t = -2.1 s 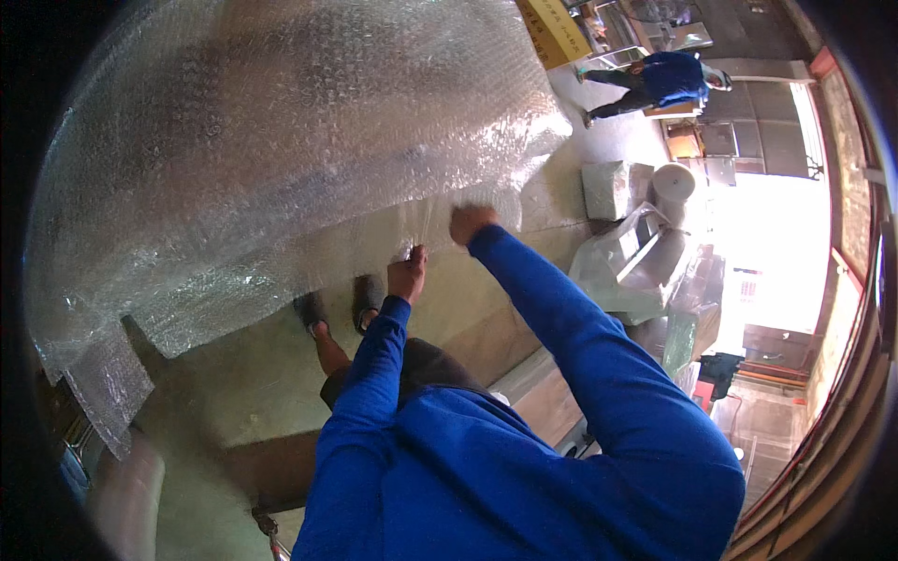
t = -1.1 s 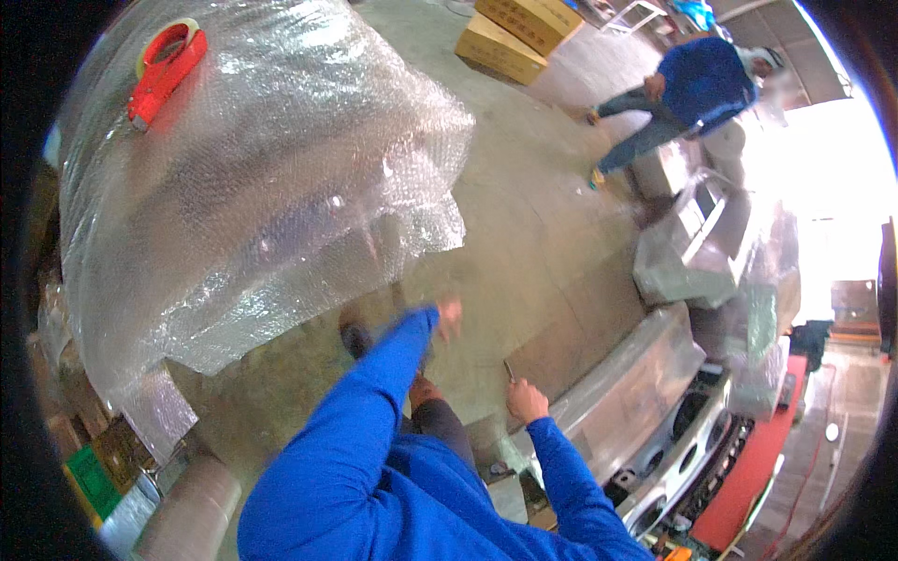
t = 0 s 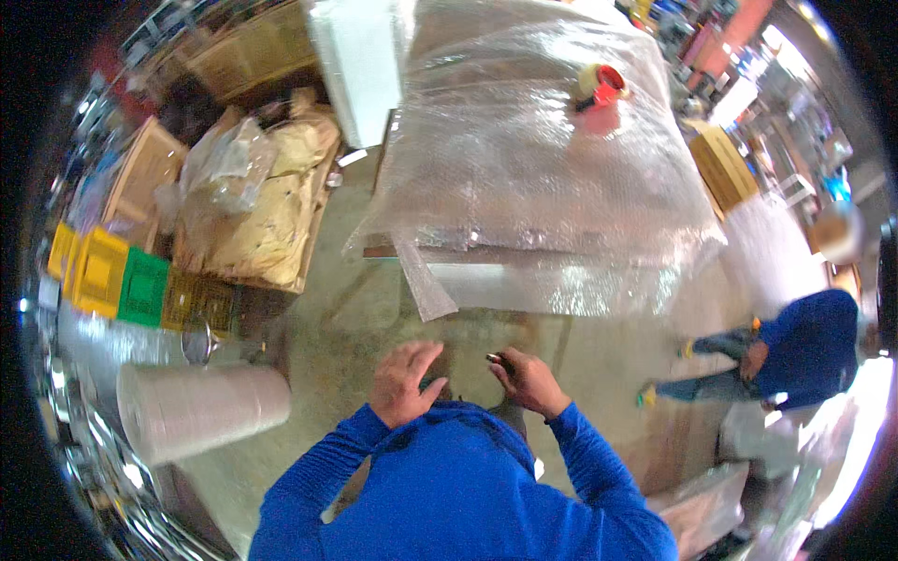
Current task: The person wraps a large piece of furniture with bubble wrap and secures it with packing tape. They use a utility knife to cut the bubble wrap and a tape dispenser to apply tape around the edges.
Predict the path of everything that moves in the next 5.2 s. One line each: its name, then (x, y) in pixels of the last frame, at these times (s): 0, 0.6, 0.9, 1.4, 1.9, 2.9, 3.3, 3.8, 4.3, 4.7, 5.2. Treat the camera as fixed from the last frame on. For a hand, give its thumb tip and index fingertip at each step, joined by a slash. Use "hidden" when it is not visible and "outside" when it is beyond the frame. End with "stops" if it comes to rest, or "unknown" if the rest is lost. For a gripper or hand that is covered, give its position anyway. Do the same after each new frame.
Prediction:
small folding utility knife: (497, 360) (488, 331) (545, 299) hidden hidden hidden (498, 350) hidden hidden hidden hidden
left hand: (440, 380)/(441, 359) (457, 338)/(466, 313) (485, 347)/(501, 323) (435, 352)/(447, 334) (419, 347)/(427, 328) (417, 358)/(426, 336) (372, 271)/(368, 243) (380, 270)/(378, 259) (351, 286)/(356, 282) (316, 258)/(324, 254) (333, 278)/(340, 273)
right hand: (495, 367)/(499, 363) (485, 347)/(487, 337) (524, 322)/(532, 303) (496, 383)/(499, 375) (503, 416)/(498, 426) (493, 409)/(495, 407) (491, 352)/(489, 355) (480, 356)/(479, 364) (413, 368)/(425, 370) (387, 381)/(401, 374) (382, 412)/(398, 407)

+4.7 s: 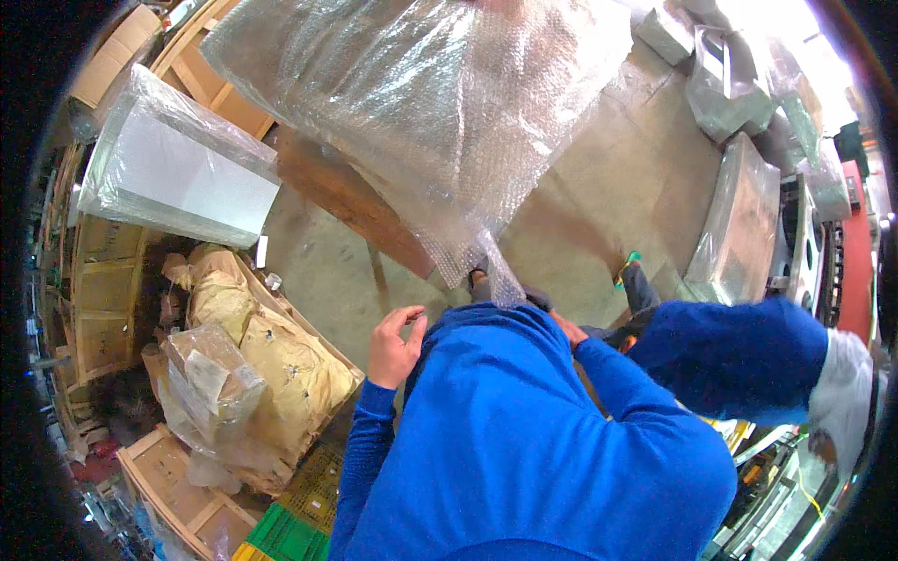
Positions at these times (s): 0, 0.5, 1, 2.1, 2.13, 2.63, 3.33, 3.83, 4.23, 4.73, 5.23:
large bubble wrap sheet: (428, 98) (428, 98) (428, 98) (470, 83) (466, 84) (459, 80) (448, 83) stops
left hand: (425, 320)/(421, 310) (463, 312)/(459, 302) (466, 294)/(436, 277) (494, 229)/(489, 211) (493, 229)/(489, 212) (478, 243)/(465, 248) (492, 253)/(448, 265) (446, 274)/(443, 280) (539, 293)/(530, 300) (568, 290)/(561, 294) (631, 256)/(627, 250)
right hand: (541, 327)/(536, 313) (564, 348)/(562, 333) (579, 301)/(580, 301) (509, 204)/(504, 195) (506, 207)/(505, 193) (499, 202)/(509, 190) (564, 224)/(568, 241) (612, 313)/(615, 298) (596, 325)/(596, 309) (653, 321)/(651, 320) (637, 240)/(619, 236)

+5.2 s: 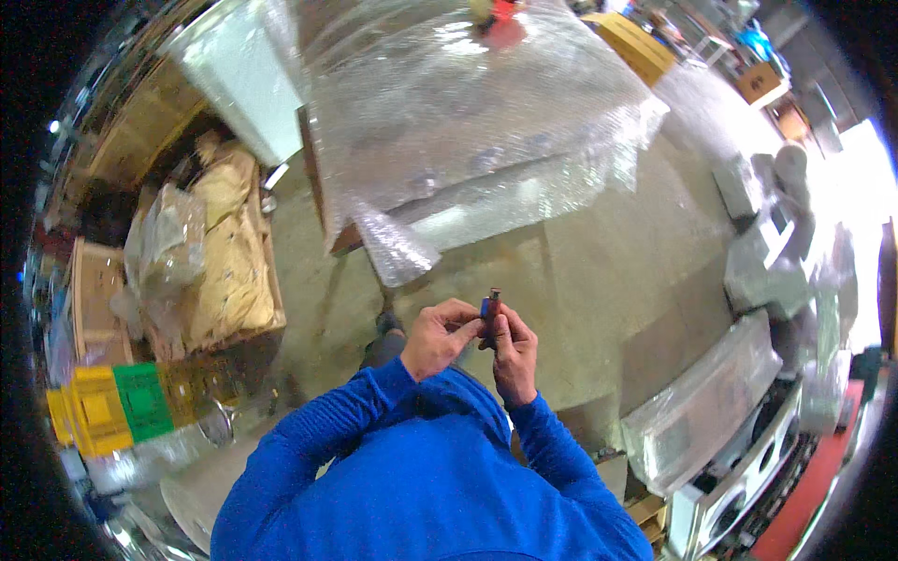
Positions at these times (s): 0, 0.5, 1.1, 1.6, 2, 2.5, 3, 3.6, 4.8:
small folding utility knife: (491, 310) (407, 327) (419, 249) (363, 216) (361, 209) (367, 221) (506, 311) (657, 320) (689, 143)
large bubble wrap sheet: (463, 112) (463, 112) (453, 109) (438, 106) (431, 103) (426, 114) (436, 118) (493, 102) (546, 78)
left hand: (480, 327)/(482, 321) (377, 288)/(375, 287) (337, 227)/(346, 225) (354, 232)/(360, 232) (351, 227)/(361, 228) (355, 234)/(357, 229) (360, 273)/(373, 286) (644, 173)/(620, 167) (644, 153)/(643, 158)
right hand: (498, 316)/(487, 305) (426, 336)/(417, 333) (410, 271)/(417, 268) (366, 237)/(382, 240) (372, 230)/(384, 235) (374, 237)/(384, 244) (504, 330)/(516, 338) (655, 330)/(654, 337) (697, 152)/(694, 151)

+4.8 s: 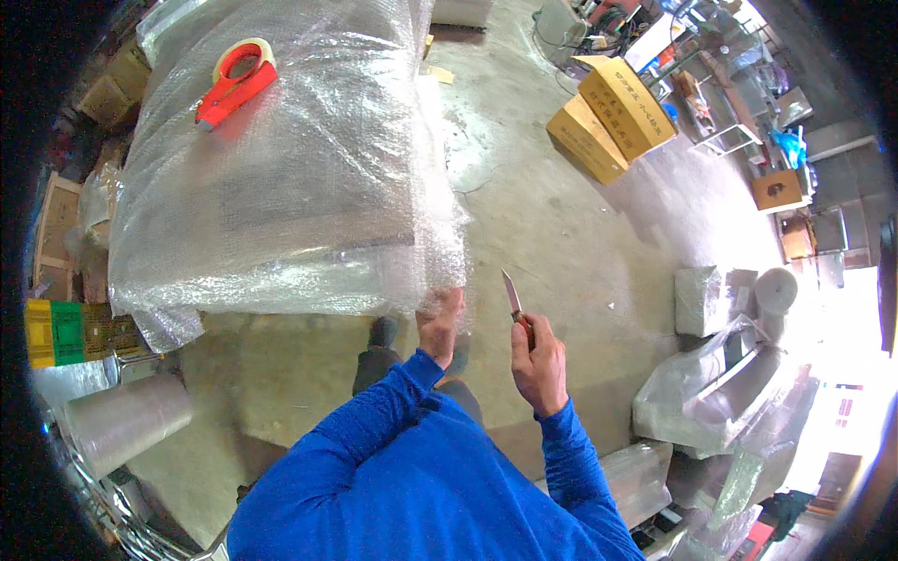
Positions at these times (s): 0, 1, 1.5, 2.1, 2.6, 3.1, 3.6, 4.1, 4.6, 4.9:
small folding utility knife: (515, 306) (463, 302) (437, 300) (438, 316) (427, 287) (441, 369) (454, 434) (423, 421) hidden hidden
large bubble wrap sheet: (288, 175) (292, 191) (296, 198) (294, 204) (296, 196) (291, 192) (273, 160) stops
left hand: (447, 290)/(454, 292) (468, 311)/(482, 315) (477, 311)/(493, 316) (486, 316)/(505, 323) (490, 294)/(510, 295) (487, 283)/(506, 277) (414, 436)/(409, 407) (358, 466)/(369, 448) (232, 464)/(243, 452) (228, 432)/(242, 421)
right hand: (518, 327)/(519, 320) (429, 288)/(442, 292) (435, 325)/(448, 328) (433, 338)/(449, 340) (430, 324)/(442, 325) (411, 330)/(426, 340) (463, 449)/(474, 445) (411, 424)/(412, 420) (374, 443)/(381, 438) (380, 431)/(381, 418)

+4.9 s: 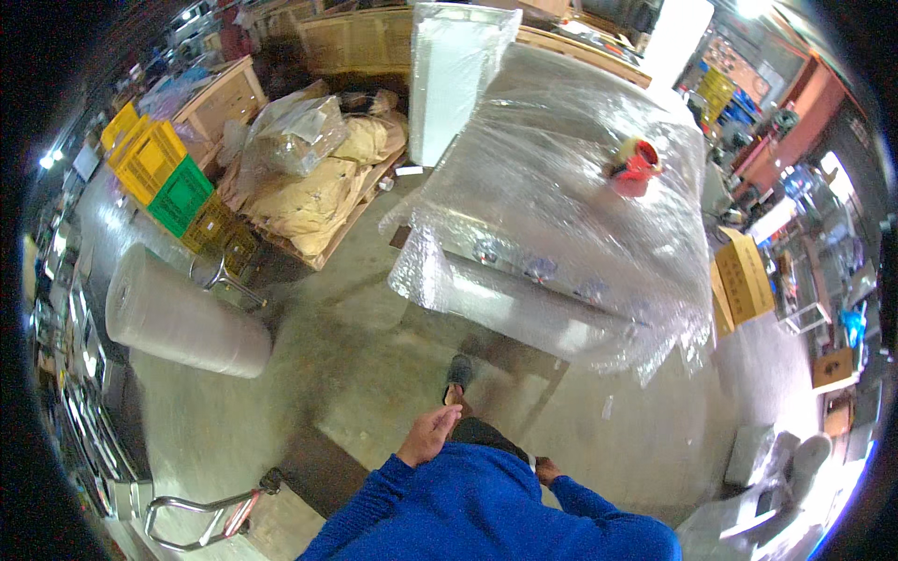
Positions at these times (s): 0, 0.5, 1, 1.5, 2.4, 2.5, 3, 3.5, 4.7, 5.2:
large bubble wrap sheet: (561, 210) (561, 210) (561, 210) (561, 210) (561, 210) (561, 210) (576, 208) (565, 216) (569, 248) (561, 228)
left hand: (452, 413)/(457, 409) (503, 293)/(514, 296) (614, 295)/(623, 287) (569, 321)/(584, 308) (430, 257)/(432, 234) (417, 239)/(414, 216) (429, 256)/(426, 241) (414, 257)/(429, 251) (446, 301)/(440, 303) (436, 266)/(437, 259)
right hand: (520, 473)/(522, 463) (506, 391)/(509, 385) (496, 387)/(502, 386) (488, 397)/(498, 397) (480, 327)/(493, 326) (482, 281)/(488, 274) (461, 223)/(453, 236) (456, 226)/(451, 235) (457, 283)/(455, 275) (452, 265)/(450, 266)

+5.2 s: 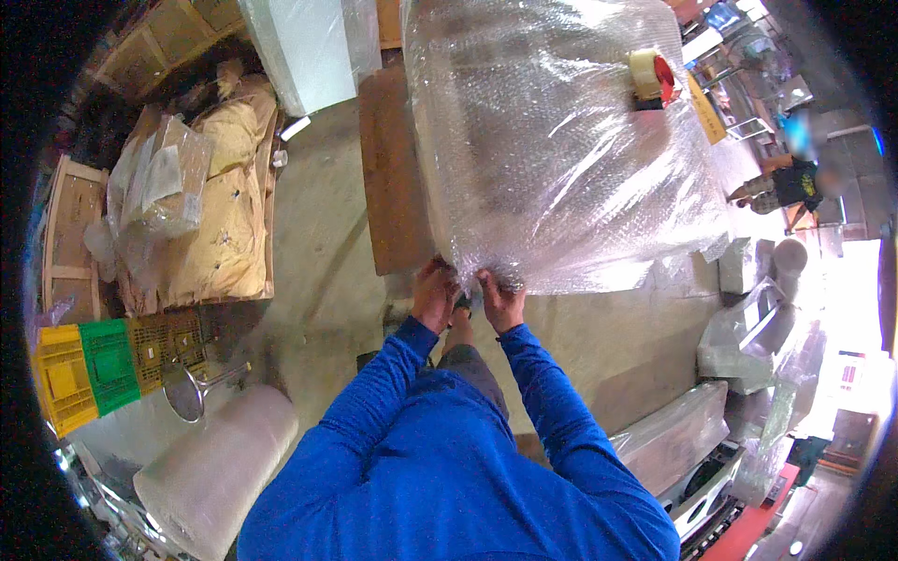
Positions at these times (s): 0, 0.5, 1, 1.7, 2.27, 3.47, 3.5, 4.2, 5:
red packing tape dispenser: (651, 79) (651, 79) (651, 79) (651, 79) (649, 141) (491, 320) (488, 322) (482, 308) (492, 341)
large bubble wrap sheet: (554, 154) (555, 146) (552, 144) (557, 119) (581, 88) (581, 88) (552, 169) (546, 223) (542, 230)
left hand: (450, 271)/(446, 260) (440, 279)/(440, 266) (452, 287)/(452, 268) (438, 286)/(433, 275) (450, 238)/(450, 217) (470, 195)/(479, 161) (472, 191)/(481, 148) (463, 255)/(455, 214) (449, 280)/(450, 292)
right hand: (482, 273)/(479, 274) (476, 274)/(480, 271) (457, 267)/(460, 266) (673, 117)/(679, 88) (647, 176)/(662, 147) (466, 387)/(497, 322) (463, 383)/(495, 320) (472, 341)/(498, 296) (481, 378)/(506, 334)

